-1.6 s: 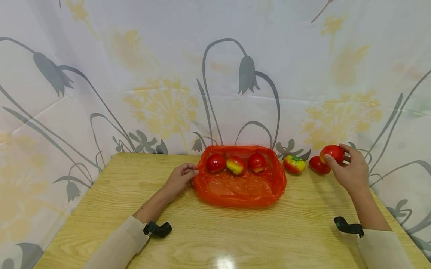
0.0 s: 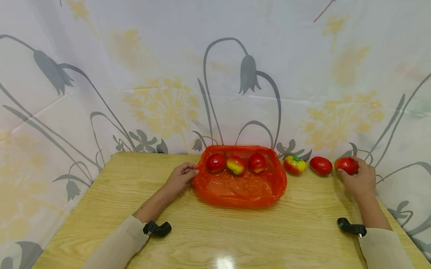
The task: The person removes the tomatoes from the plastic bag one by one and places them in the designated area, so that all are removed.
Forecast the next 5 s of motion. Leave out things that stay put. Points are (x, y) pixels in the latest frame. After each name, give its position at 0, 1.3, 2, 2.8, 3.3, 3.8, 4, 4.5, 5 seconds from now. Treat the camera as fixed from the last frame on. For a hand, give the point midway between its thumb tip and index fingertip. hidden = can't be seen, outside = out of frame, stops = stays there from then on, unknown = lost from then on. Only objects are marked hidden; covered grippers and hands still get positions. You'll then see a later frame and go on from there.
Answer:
right hand: (347, 163) (347, 164) (348, 160) (334, 153) (324, 152) (311, 152) (305, 153) (290, 157) (276, 159)

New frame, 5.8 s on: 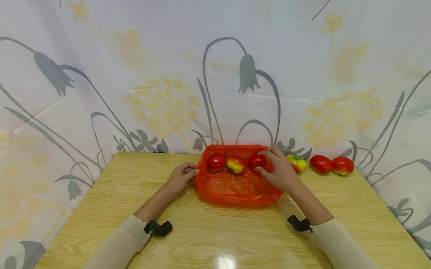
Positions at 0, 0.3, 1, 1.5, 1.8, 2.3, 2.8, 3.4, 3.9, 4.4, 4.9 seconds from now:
red round tomato: (257, 162) (257, 162) (257, 162) (255, 162) (255, 163) (255, 163) (255, 163) (255, 163) (256, 163) (261, 163) (267, 164)

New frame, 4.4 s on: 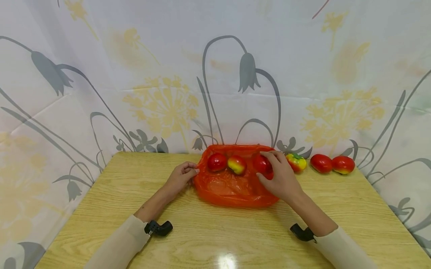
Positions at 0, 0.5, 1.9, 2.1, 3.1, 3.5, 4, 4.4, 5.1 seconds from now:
red round tomato: (261, 163) (267, 164) (295, 169) (298, 170) (303, 177) (303, 180) stops
right hand: (260, 165) (266, 166) (292, 169) (295, 170) (301, 178) stops

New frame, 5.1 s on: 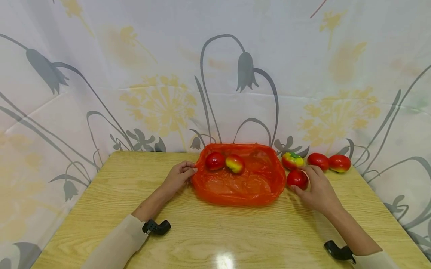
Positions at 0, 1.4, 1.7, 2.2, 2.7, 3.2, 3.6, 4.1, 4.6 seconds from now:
right hand: (296, 178) (280, 169) (276, 167) (267, 166) (259, 165) (250, 165) (246, 165) (241, 164) (237, 162)

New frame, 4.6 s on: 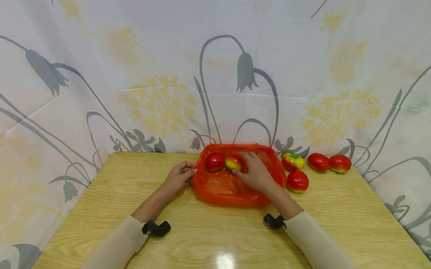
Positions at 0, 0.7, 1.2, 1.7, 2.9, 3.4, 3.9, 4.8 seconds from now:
red and yellow tomato: (235, 163) (234, 165) (234, 166) (235, 168) (236, 165) (238, 166) (243, 168) (254, 170)
right hand: (237, 163) (235, 165) (235, 166) (235, 167) (236, 166) (238, 166) (243, 169) (254, 171)

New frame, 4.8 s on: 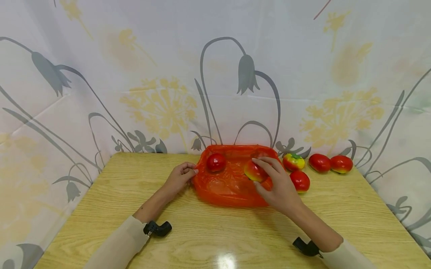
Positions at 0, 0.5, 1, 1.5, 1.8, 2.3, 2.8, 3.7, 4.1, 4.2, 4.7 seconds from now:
red and yellow tomato: (255, 170) (262, 172) (271, 171) (281, 172) (285, 172) (296, 173) (308, 174) (324, 173) (326, 176) (327, 176) (327, 182)
right hand: (255, 172) (262, 172) (271, 172) (280, 173) (285, 174) (295, 175) (306, 175) (322, 173) (325, 176) (326, 177) (326, 182)

